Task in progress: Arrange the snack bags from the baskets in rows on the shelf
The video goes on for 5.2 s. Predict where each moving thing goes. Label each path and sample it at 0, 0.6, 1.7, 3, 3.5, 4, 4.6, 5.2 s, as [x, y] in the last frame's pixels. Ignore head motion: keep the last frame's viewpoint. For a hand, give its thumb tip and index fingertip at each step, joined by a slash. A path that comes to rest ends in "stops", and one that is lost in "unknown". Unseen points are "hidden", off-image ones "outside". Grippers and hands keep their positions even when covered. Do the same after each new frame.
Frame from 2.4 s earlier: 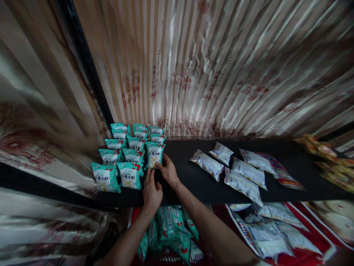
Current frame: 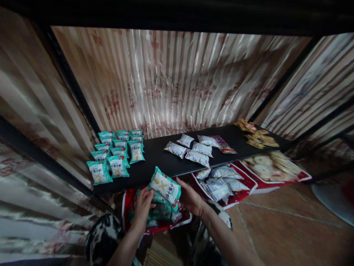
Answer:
teal snack bag: [165, 186] [149, 183] hidden [137, 158] stops
teal snack bag: hidden hidden hidden hidden [140, 194] [149, 201] [170, 215] [174, 190]
left hand: [152, 189]/[149, 186] [143, 189]/[144, 187] [139, 174]/[139, 173] unknown
right hand: [175, 179]/[165, 184] [165, 175]/[159, 180] unknown

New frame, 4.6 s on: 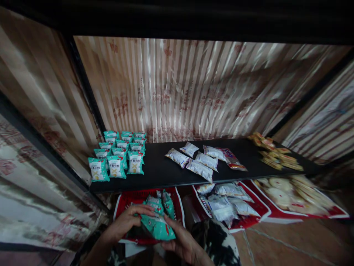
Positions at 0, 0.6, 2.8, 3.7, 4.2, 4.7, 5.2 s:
teal snack bag: [157, 226] [166, 200] [145, 184] [136, 168] stops
left hand: [139, 224]/[153, 215] [158, 205]/[159, 195] unknown
right hand: [165, 213]/[158, 217] [173, 207]/[178, 201] [144, 193]/[146, 186] [135, 176]/[138, 172] [135, 176]/[138, 174] stops

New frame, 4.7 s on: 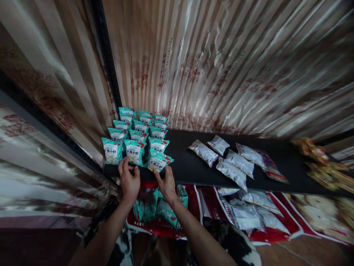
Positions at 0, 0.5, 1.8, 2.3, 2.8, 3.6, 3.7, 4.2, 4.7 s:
teal snack bag: hidden hidden hidden hidden [184, 199] [185, 199] [185, 201] [193, 226] [194, 229]
left hand: [136, 167]/[130, 157] [138, 157]/[123, 149] [152, 176]/[155, 170] [155, 184]/[158, 180] [162, 219]/[165, 218] [163, 222]/[169, 218] [167, 226]/[171, 220] [187, 253]/[184, 215] [183, 234]/[183, 214]
right hand: [157, 170]/[159, 169] [155, 171]/[157, 168] [158, 168]/[161, 160] [169, 190]/[170, 181] [183, 220]/[180, 211] [188, 215]/[184, 200] [191, 221]/[186, 205] [211, 234]/[203, 219] [219, 247]/[214, 227]

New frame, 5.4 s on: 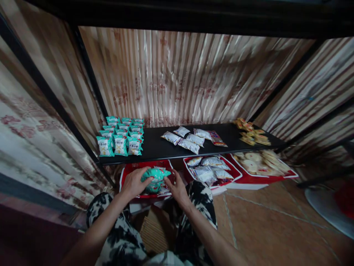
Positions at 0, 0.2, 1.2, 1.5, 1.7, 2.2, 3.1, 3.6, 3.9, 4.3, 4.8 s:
teal snack bag: [156, 176] [155, 177] [165, 153] [165, 145] [165, 140] [163, 130] [152, 124] stops
left hand: [151, 178]/[150, 170] [149, 183]/[153, 173] [162, 154]/[156, 149] [160, 146]/[163, 135] [160, 139]/[165, 127] [159, 139]/[158, 134] [153, 132]/[151, 130] [151, 131]/[150, 129] [150, 131]/[149, 130] [152, 132]/[153, 131] [152, 169]/[155, 168]
right hand: [165, 177]/[168, 172] [169, 173]/[161, 179] [171, 155]/[174, 156] [171, 148]/[171, 139] [167, 145]/[166, 138] [163, 132]/[164, 133] [153, 126]/[156, 125] [151, 126]/[153, 125] [151, 126]/[153, 126] [155, 127]/[157, 126] [157, 163]/[156, 161]

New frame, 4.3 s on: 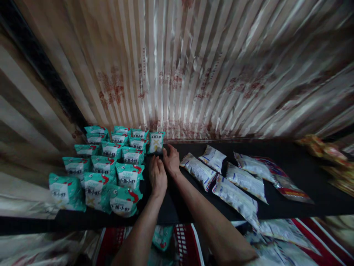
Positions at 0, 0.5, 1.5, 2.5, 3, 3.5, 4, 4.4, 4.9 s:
teal snack bag: hidden hidden outside outside outside [169, 171] [159, 151] stops
left hand: [160, 161]/[160, 156] [153, 262]/[161, 252] outside outside [168, 261]/[166, 237] [166, 195]/[161, 181] [161, 177]/[158, 169] [159, 174]/[156, 167] [160, 171]/[158, 164]
right hand: [165, 149]/[167, 145] [166, 251]/[163, 238] outside/[167, 265] outside outside [171, 182]/[173, 174] [161, 158]/[166, 153] [159, 156]/[162, 151] [160, 157]/[163, 152]

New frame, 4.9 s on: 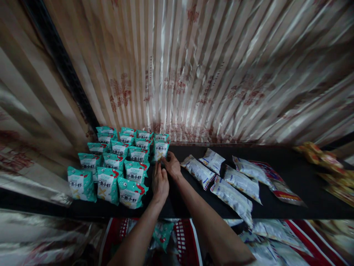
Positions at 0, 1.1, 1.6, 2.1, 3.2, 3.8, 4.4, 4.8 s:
teal snack bag: hidden [139, 239] [141, 235] [146, 257] outside [182, 219] [165, 167] [160, 160]
left hand: [163, 170]/[161, 164] [142, 256]/[142, 245] [142, 254]/[142, 234] unknown
right hand: [163, 157]/[166, 153] [158, 265]/[155, 260] [144, 261]/[139, 259] outside/[157, 241] outside [186, 242]/[183, 221] [166, 177]/[168, 172] [161, 169]/[162, 165]

